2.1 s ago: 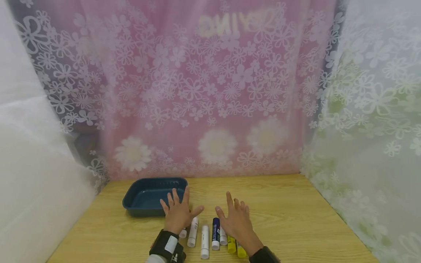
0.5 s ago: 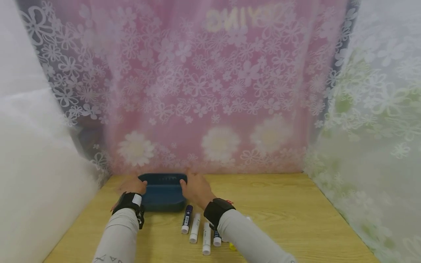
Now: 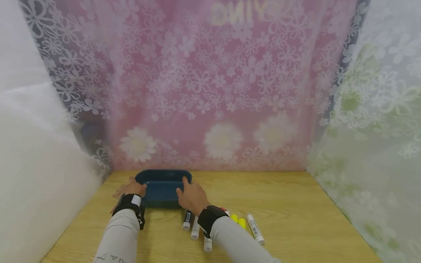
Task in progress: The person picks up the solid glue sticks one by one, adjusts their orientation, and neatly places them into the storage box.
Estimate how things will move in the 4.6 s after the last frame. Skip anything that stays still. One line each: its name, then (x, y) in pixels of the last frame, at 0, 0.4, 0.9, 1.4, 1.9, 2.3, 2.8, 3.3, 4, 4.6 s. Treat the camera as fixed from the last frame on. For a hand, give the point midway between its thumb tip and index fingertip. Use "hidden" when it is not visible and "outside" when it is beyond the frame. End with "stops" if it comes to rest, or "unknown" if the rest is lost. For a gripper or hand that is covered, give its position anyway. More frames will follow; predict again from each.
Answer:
dark teal storage box: (162, 188) (161, 189) (162, 188) (177, 185) (194, 183) (203, 184) (209, 186) (211, 188) stops
left hand: (141, 181) (141, 185) (143, 187) (157, 184) (172, 182) (182, 185) (188, 187) (190, 189) (191, 192) (191, 192)
right hand: (183, 183) (185, 187) (188, 188) (203, 184) (221, 182) (232, 183) (238, 185) (241, 187) (244, 190) (244, 190)

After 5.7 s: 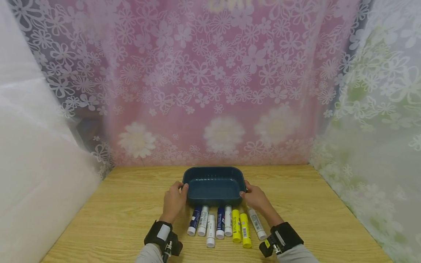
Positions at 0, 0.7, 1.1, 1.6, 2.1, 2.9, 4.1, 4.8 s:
right hand: (247, 186) (247, 186) (247, 186) (246, 186) (249, 184) (256, 209) (257, 218) (257, 217)

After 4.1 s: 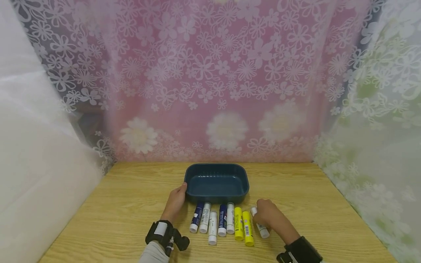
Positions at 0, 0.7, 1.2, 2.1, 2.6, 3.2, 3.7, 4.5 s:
white glue stick: (260, 224) (259, 223) (257, 219) (254, 194) (248, 180) (245, 171) (241, 168) (238, 183)
right hand: (259, 216) (259, 216) (257, 212) (255, 188) (248, 175) (245, 168) (242, 164) (238, 174)

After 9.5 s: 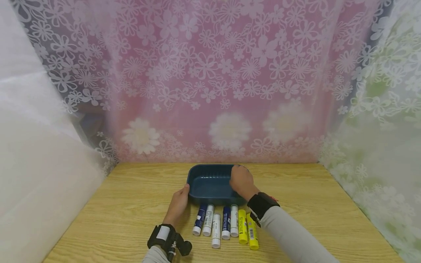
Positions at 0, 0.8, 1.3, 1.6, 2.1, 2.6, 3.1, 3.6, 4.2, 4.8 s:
right hand: (236, 176) (239, 175) (241, 186) (244, 196) (250, 208) (255, 222) stops

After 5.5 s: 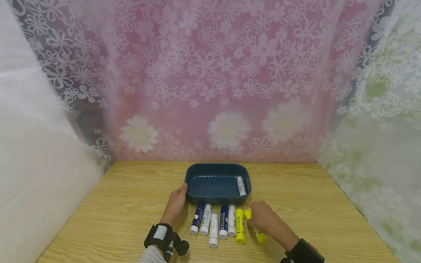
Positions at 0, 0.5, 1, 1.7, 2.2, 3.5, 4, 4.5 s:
yellow glue stick: (255, 226) (255, 226) (255, 223) (255, 219) (255, 211) (249, 193) (247, 186) (244, 179)
right hand: (254, 222) (254, 221) (254, 218) (256, 214) (255, 208) (250, 190) (247, 183) (243, 177)

